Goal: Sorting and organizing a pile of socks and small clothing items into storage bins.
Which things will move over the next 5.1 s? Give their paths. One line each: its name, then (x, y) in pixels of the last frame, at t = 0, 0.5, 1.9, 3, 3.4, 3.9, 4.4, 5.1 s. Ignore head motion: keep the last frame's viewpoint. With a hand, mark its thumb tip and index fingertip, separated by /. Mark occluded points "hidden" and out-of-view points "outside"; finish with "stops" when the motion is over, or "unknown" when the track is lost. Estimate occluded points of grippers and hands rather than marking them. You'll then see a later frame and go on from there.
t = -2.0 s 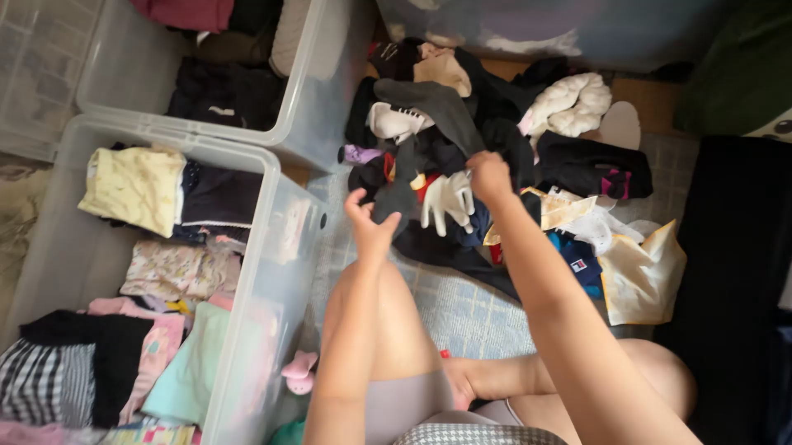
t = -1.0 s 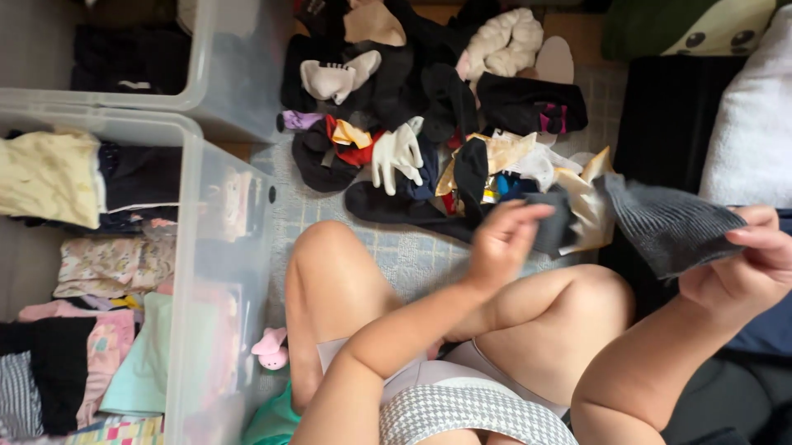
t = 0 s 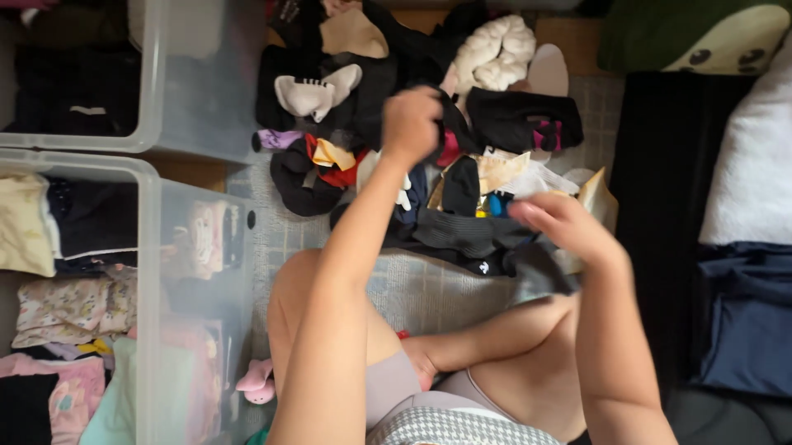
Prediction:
white sock with black stripes: (316, 95) (346, 87) (510, 254) (468, 253) (36, 152) (52, 87) stops
white sock with black markings: (542, 179) (523, 192) (542, 242) (478, 243) (115, 132) (64, 35) stops
long charcoal sock: hidden (377, 76) (377, 76) (377, 76) (377, 76) (377, 76) (371, 60) (634, 104)
long charcoal sock: hidden hidden (340, 75) (340, 75) (340, 75) (340, 75) (359, 109) (415, 126)
left hand: (434, 117)/(438, 113) (336, 98)/(336, 86) (503, 248)/(495, 225) (437, 221)/(457, 216) (137, 148)/outside (245, 43)/(243, 30) (387, 132)/(383, 131) (350, 94)/(334, 78)
right hand: (527, 211)/(516, 209) (510, 182)/(516, 161) (508, 260)/(522, 243) (493, 254)/(483, 234) (418, 240)/(404, 190) (354, 69)/(348, 54) (370, 74)/(373, 59) outside

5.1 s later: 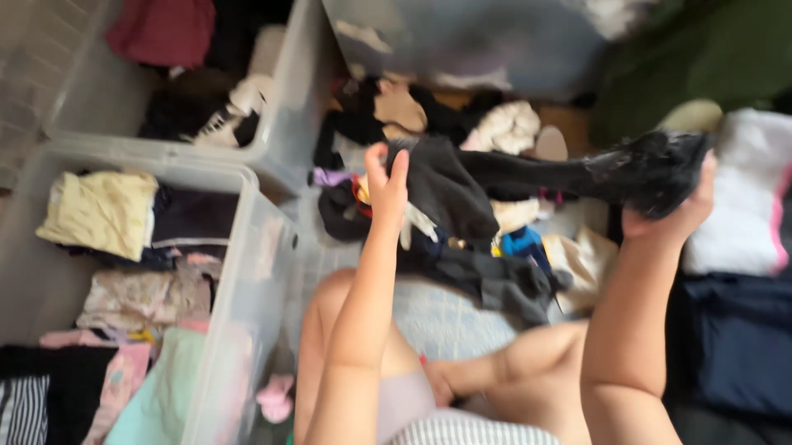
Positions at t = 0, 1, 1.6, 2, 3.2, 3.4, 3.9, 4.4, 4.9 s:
long charcoal sock: (594, 173) (541, 268) (513, 289) (456, 243) (226, 93) (226, 93) (226, 93) hidden hidden
long charcoal sock: (443, 185) (528, 278) (507, 292) (455, 247) (219, 97) (219, 97) (219, 97) hidden hidden
long black sock: (340, 130) (340, 130) (340, 130) (340, 130) (340, 130) (340, 130) (328, 145) (466, 279) (462, 239)
left hand: (404, 156)/(391, 147) (529, 260)/(527, 243) (475, 264)/(502, 262) (451, 261)/(425, 231) (407, 182)/(400, 164) (429, 222)/(425, 206) (360, 157)/(357, 149) (461, 306)/(473, 294) (359, 195)/(364, 180)
right hand: (709, 156)/(684, 139) (560, 249)/(568, 236) (520, 287)/(508, 275) (496, 250)/(489, 229) (422, 183)/(420, 157) (473, 184)/(468, 169) (530, 218)/(539, 203) (441, 286)/(447, 276) (546, 282)/(552, 259)

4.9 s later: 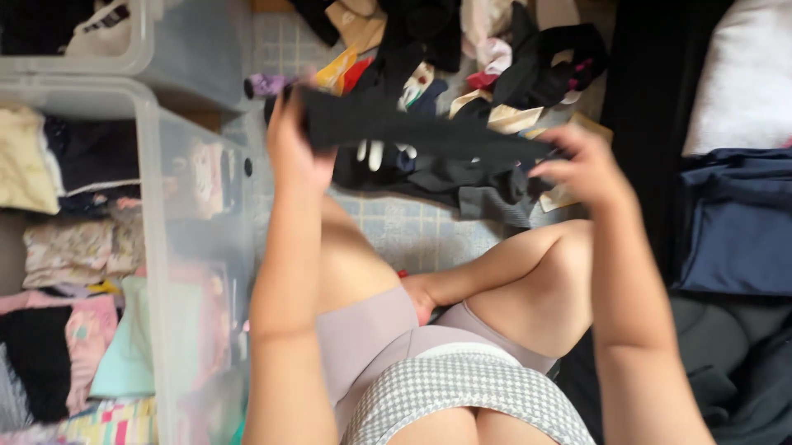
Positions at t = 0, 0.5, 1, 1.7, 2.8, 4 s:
long black sock: (421, 133) (463, 179) (379, 183) (395, 173) (395, 173) hidden
black crew sock: (394, 68) (394, 68) (394, 68) (380, 47) (441, 168) (584, 93)
black crew sock: (501, 52) (501, 52) (501, 52) (501, 52) (501, 52) (481, 56)
left hand: (297, 94)/(303, 74) (402, 154)/(400, 146) (332, 129)/(316, 102) (392, 82)/(371, 67) (418, 51)/(409, 51) (445, 103)/(429, 94)
right hand: (535, 170)/(542, 142) (546, 188)/(547, 178) (445, 234)/(440, 221) (441, 178)/(439, 173) (438, 182)/(430, 173) (595, 113)/(595, 91)

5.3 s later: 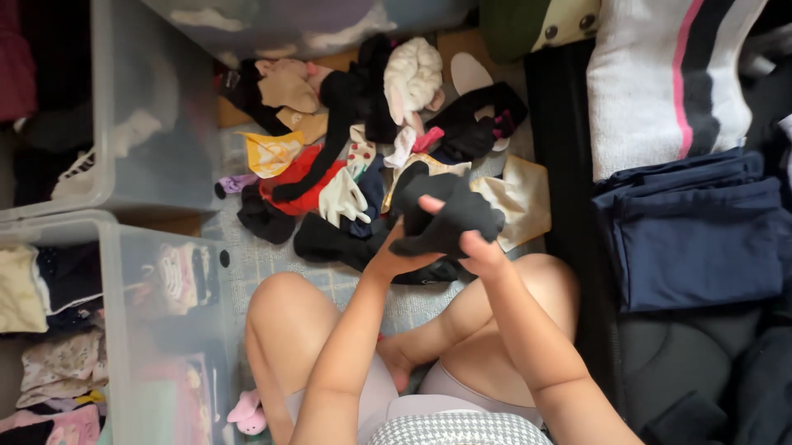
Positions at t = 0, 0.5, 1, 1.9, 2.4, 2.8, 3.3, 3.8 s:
black crew sock: (452, 216) (520, 182) (536, 181) (428, 207) (408, 205) (428, 214) (427, 239) (446, 251)
black crew sock: (433, 210) (499, 177) (523, 188) (428, 211) (408, 207) (428, 216) (428, 239) (448, 250)
left hand: (440, 250)/(425, 206) (435, 275)/(441, 239) (445, 267)/(428, 263) (402, 204)/(405, 197) (421, 231)/(400, 206) (417, 236)/(411, 215) (398, 240)/(409, 236) (411, 225)/(429, 224)
right hand: (459, 240)/(424, 205) (581, 129)/(536, 115) (630, 103)/(621, 78) (449, 208)/(447, 178) (420, 232)/(422, 208) (425, 232)/(428, 230) (453, 234)/(451, 221) (468, 233)/(451, 223)

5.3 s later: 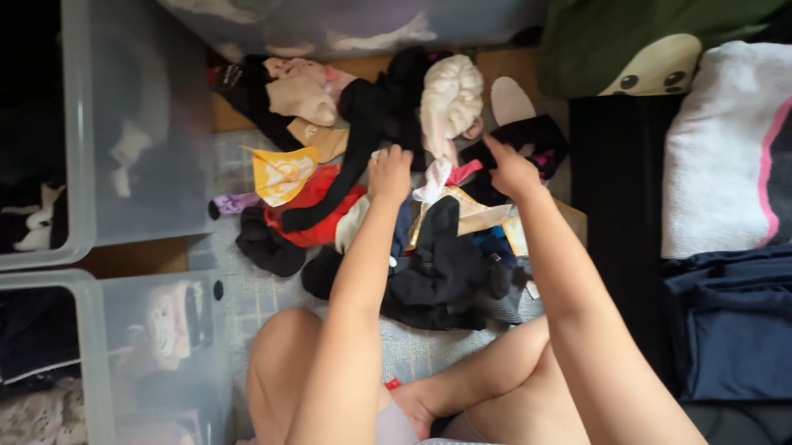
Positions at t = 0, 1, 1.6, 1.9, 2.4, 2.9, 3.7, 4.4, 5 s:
black sock with magenta band: (402, 124) (416, 226) (473, 294) (489, 312) (574, 332) (607, 397) outside outside outside
black sock with magenta pattern: (530, 146) (551, 253) (538, 354) (539, 359) (606, 373) (629, 428) outside outside outside
left hand: (404, 164)/(407, 157) (406, 302)/(393, 284) (508, 337)/(515, 313) (555, 363)/(560, 352) (547, 286)/(563, 289) (579, 377)/(599, 337) outside (505, 297)/(509, 277) (460, 296)/(469, 279)
right hand: (491, 173)/(486, 136) (544, 230)/(549, 213) (561, 348)/(555, 326) (545, 381)/(558, 338) (626, 372)/(609, 351) (644, 388)/(620, 364) unknown

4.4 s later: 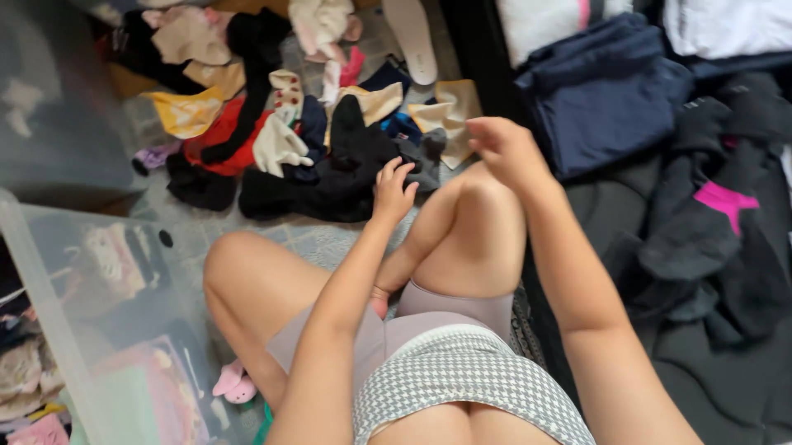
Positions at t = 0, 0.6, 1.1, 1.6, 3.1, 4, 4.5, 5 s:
navy sock with logo: hidden (409, 141) (469, 104) (463, 109) (416, 149) (375, 165) (369, 187) (353, 172)
navy sock: (387, 77) (387, 77) (387, 77) (381, 72) (384, 164) (370, 173) (366, 194) (352, 178)
left hand: (417, 185)/(414, 166) (370, 190)/(370, 170) (410, 129)/(407, 117) (371, 69)/(362, 67) (363, 167)/(355, 163) (390, 186)/(364, 173) (338, 180)/(349, 179) (322, 189)/(335, 171)
right hand: (482, 145)/(473, 122) (422, 150)/(427, 135) (497, 97)/(506, 88) (478, 113)/(485, 89) (434, 141)/(421, 121) (387, 157)/(381, 149) (388, 168)/(377, 159) (375, 172)/(361, 168)

